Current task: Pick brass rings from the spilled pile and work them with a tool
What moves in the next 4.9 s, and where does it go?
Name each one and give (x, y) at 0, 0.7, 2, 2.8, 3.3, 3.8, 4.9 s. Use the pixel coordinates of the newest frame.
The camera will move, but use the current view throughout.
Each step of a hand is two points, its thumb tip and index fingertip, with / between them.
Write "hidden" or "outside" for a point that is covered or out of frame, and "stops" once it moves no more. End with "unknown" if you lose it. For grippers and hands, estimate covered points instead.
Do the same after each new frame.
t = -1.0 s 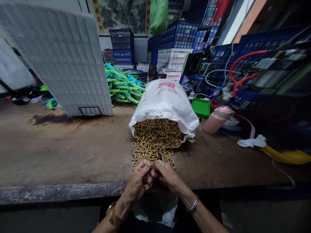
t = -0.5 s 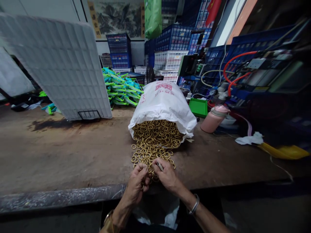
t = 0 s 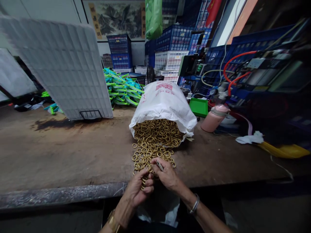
small white-handled cutting tool: (160, 166) (161, 166) (152, 152) (154, 155) (157, 167) (153, 172) (153, 174)
handful of brass rings: (144, 182) (147, 185) (141, 188) (137, 181) (139, 183) (140, 184) (145, 184)
left hand: (149, 167)/(149, 171) (152, 173)/(154, 175) (145, 180)/(145, 179) (138, 169)/(138, 170) (140, 168)/(143, 170) (144, 170)/(145, 172) (147, 171)/(148, 178)
right hand: (152, 164)/(151, 167) (155, 165)/(157, 172) (156, 154)/(153, 154) (152, 155)/(150, 156) (149, 166)/(148, 168) (151, 171)/(147, 172) (158, 178)/(152, 178)

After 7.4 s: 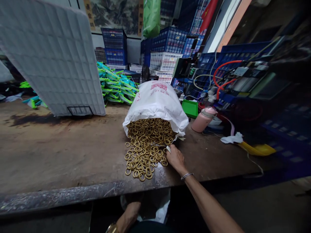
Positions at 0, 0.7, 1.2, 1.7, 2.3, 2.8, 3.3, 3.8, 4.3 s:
small white-handled cutting tool: (168, 149) (149, 175) (150, 171) (151, 170) (144, 177) (159, 165) (154, 165) (156, 163) (162, 168)
small bunch of brass rings: hidden (142, 177) (140, 176) (141, 177) (138, 177) (135, 180) (130, 183) (143, 197) hidden
left hand: (145, 192)/(146, 194) (141, 173)/(141, 177) (141, 174)/(141, 184) (139, 175)/(139, 181) (139, 175)/(137, 182) (135, 173)/(136, 179) (132, 172)/(133, 176) (149, 181)/(149, 184) (153, 182)/(151, 184)
right hand: (169, 150)/(169, 149) (144, 175)/(144, 176) (141, 169)/(144, 177) (144, 168)/(144, 176) (149, 182)/(142, 180) (160, 167)/(157, 169) (155, 166)/(153, 165) (160, 166)/(157, 163) (162, 169)/(160, 169)

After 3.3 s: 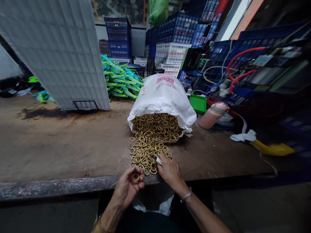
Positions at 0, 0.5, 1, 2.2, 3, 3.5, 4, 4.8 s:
small white-handled cutting tool: (158, 160) (161, 159) (167, 163) (162, 165) (162, 164) (155, 171) (173, 160) (160, 170)
small bunch of brass rings: (135, 177) (148, 191) hidden (152, 172) (150, 172) (150, 175) (146, 191) (148, 176)
left hand: (137, 167)/(138, 171) (154, 176)/(154, 179) (158, 177)/(156, 179) (153, 169)/(154, 171) (150, 169)/(150, 175) (151, 169)/(149, 174) (150, 174)/(151, 179) (148, 170)/(148, 170)
right hand: (160, 161)/(158, 161) (165, 161)/(162, 158) (167, 165)/(165, 164) (155, 163)/(157, 170) (156, 163)/(155, 169) (158, 175)/(153, 174) (176, 163)/(171, 161) (153, 168)/(153, 171)

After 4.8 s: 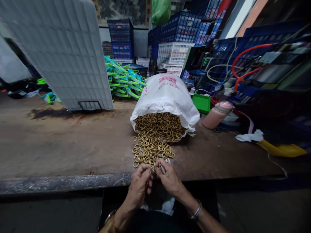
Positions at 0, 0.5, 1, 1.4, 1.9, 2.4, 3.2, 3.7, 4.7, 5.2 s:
small white-handled cutting tool: (162, 169) (159, 168) (157, 172) (155, 172) (164, 164) (168, 159) (169, 153) (162, 155) (157, 160) (166, 158)
small bunch of brass rings: (150, 174) (150, 174) (150, 173) (152, 176) (154, 180) (144, 184) (150, 165) hidden hidden (141, 166)
left hand: (151, 168)/(150, 169) (150, 169)/(149, 177) (151, 168)/(149, 174) (151, 169)/(150, 175) (153, 175)/(153, 184) (148, 169)/(150, 168) (155, 164)/(158, 159) (153, 159)/(152, 165) (153, 155)/(152, 162) (145, 153)/(148, 159)
right hand: (155, 167)/(156, 169) (152, 165)/(154, 171) (158, 174)/(154, 176) (161, 178)/(154, 174) (169, 169)/(164, 165) (168, 159)/(168, 159) (161, 157)/(161, 156) (153, 156)/(156, 160) (160, 163)/(155, 163) (167, 158)/(165, 160)

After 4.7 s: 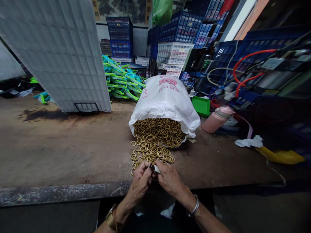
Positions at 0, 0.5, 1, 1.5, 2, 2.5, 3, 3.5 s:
small white-handled cutting tool: (156, 168) (166, 165) (160, 164) (164, 163) (161, 166) (162, 167) (154, 174) (143, 150)
small bunch of brass rings: hidden (140, 178) (139, 179) (146, 175) (148, 175) (151, 176) (149, 178) (130, 187)
left hand: (153, 165)/(151, 171) (145, 163)/(147, 168) (142, 165)/(142, 170) (152, 172)/(152, 167) (153, 170)/(152, 176) (150, 171)/(150, 177) (151, 172)/(149, 178) (133, 170)/(136, 176)
right hand: (159, 172)/(154, 171) (166, 166)/(165, 167) (164, 166)/(162, 165) (158, 166)/(158, 166) (152, 167)/(155, 172) (155, 166)/(156, 173) (159, 175)/(154, 174) (148, 152)/(144, 151)

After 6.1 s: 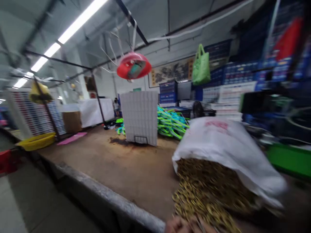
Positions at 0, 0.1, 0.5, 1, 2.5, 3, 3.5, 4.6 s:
small white-handled cutting tool: hidden hidden (213, 231) outside outside outside outside outside
single brass ring: hidden hidden hidden hidden outside outside outside (194, 232)
left hand: (189, 221)/outside (191, 222)/outside (192, 225)/outside (193, 226)/outside outside outside outside (196, 230)/outside

